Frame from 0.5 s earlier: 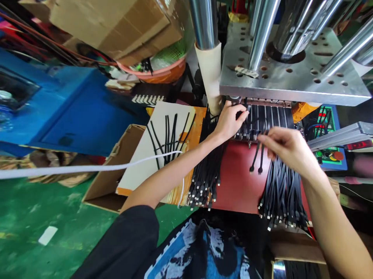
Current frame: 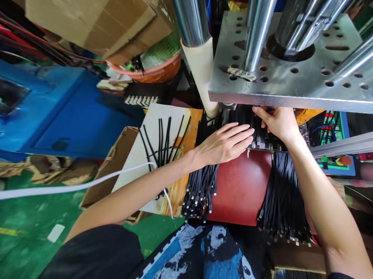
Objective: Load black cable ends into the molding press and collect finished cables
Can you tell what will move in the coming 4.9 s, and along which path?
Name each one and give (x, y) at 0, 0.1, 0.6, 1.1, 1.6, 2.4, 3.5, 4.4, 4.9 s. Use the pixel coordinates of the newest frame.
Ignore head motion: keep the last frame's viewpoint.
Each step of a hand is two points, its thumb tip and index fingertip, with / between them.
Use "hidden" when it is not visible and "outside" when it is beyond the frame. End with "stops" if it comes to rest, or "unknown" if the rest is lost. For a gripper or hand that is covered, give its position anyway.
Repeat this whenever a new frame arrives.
pair of flat black cables: hidden hidden hidden hidden hidden hidden (247, 203) (251, 211) (255, 216)
left hand: (241, 148)/(252, 142) (243, 149)/(253, 141) (258, 152)/(259, 131) (255, 110)/(253, 110) (251, 104)/(251, 104) (207, 170)/(202, 173) (256, 206)/(251, 210) (269, 194)/(264, 198) (274, 205)/(267, 207)
right hand: (253, 109)/(258, 116) (253, 109)/(257, 115) (270, 134)/(259, 121) unknown

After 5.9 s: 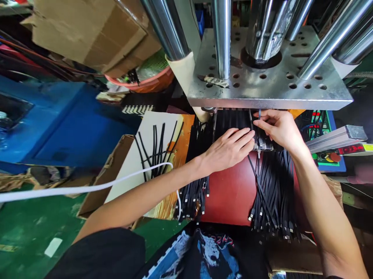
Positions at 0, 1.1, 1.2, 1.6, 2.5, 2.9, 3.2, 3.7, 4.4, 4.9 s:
pair of flat black cables: (249, 128) (257, 133) (257, 133) (256, 128) (256, 128) (256, 128) (256, 128) (256, 128) hidden hidden
pair of flat black cables: hidden hidden hidden hidden (250, 203) (251, 211) (249, 215) (245, 194) (271, 130) (272, 128)
left hand: (247, 152)/(255, 143) (256, 113)/(254, 112) (256, 110)/(254, 112) (202, 173)/(196, 178) (238, 234)/(232, 244) (257, 210)/(257, 205) (261, 205)/(262, 208) (263, 171)/(256, 175) (258, 153)/(268, 143) (268, 159)/(274, 143)
right hand: (253, 121)/(253, 120) (264, 101)/(255, 103) (266, 102)/(257, 101) (262, 192)/(266, 198) (247, 213)/(244, 217) (246, 214)/(245, 225) (250, 215)/(245, 208) (236, 206)/(243, 218) (266, 119)/(271, 127) (274, 117)/(274, 119)

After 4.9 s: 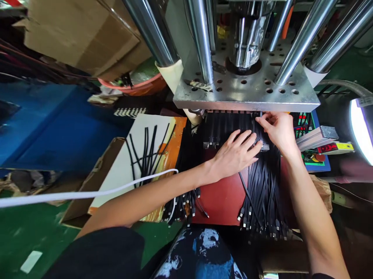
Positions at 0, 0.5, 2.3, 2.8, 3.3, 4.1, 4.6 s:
left hand: (254, 159)/(260, 144) (260, 134)/(258, 117) (198, 214)/(199, 222) (199, 213)/(201, 219) (198, 267)/(207, 255) (213, 254)/(223, 251) (220, 262)/(229, 259)
right hand: (259, 120)/(260, 122) (265, 123)/(257, 111) (269, 221)/(268, 223) unknown

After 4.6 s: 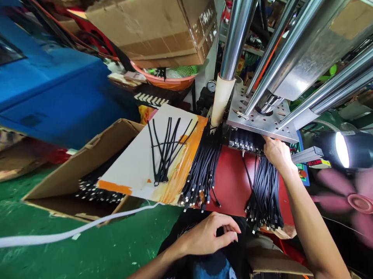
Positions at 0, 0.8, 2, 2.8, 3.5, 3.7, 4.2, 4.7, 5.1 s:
pair of molded black cables: hidden hidden hidden hidden (151, 157) (151, 161) (141, 162) (157, 150) (158, 153)
left hand: (236, 237)/(241, 238) (185, 194)/(191, 190) (167, 140)/(165, 136) (141, 154)/(147, 151) (142, 154)/(142, 147) (142, 150)/(149, 152) (151, 134)/(158, 145) (161, 149)/(159, 141) (190, 178)/(188, 166)
right hand: (267, 144)/(264, 136) (217, 189)/(223, 190) (220, 197)/(213, 194) (178, 170)/(176, 166) (154, 146)/(155, 148) (153, 145)/(155, 146) (219, 172)/(222, 164) unknown

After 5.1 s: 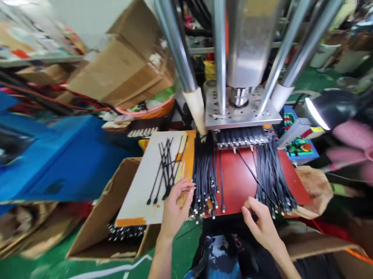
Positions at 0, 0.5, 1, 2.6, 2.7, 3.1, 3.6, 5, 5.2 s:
bunch of molded black cables: (241, 136) (241, 136) (232, 133) (257, 213) (261, 222) (227, 204) (157, 174) (167, 160) (167, 160)
left hand: (190, 190)/(186, 179) (208, 190)/(205, 179) (213, 192)/(218, 189) (267, 240)/(273, 256) (260, 264)/(272, 274) (213, 253)/(219, 255) (158, 199)/(153, 188) (248, 212)/(254, 225) (237, 190)/(236, 176)
right hand: (246, 208)/(249, 219) (327, 207)/(331, 202) (244, 125)/(243, 121) unknown

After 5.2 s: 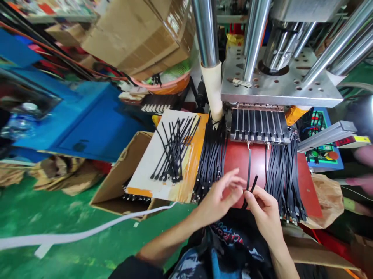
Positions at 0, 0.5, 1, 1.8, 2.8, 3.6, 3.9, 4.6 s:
pair of flat black cables: (249, 186) (246, 189) (231, 157) (238, 123) (239, 125) (240, 122) stops
pair of flat black cables: hidden hidden hidden hidden hidden hidden (231, 170) (255, 183)
left hand: (245, 190)/(245, 173) (254, 175)/(254, 181) (235, 123)/(236, 127) (231, 140)/(237, 137) (241, 110)/(240, 111) (224, 160)/(213, 165) (237, 170)/(231, 182) (253, 193)/(253, 186)
right hand: (242, 192)/(246, 206) (250, 186)/(244, 189) (227, 192)/(235, 203) (237, 120)/(240, 122) (247, 104)/(239, 100) (279, 178)/(280, 183) (275, 186)/(273, 191) (248, 180)/(248, 191)

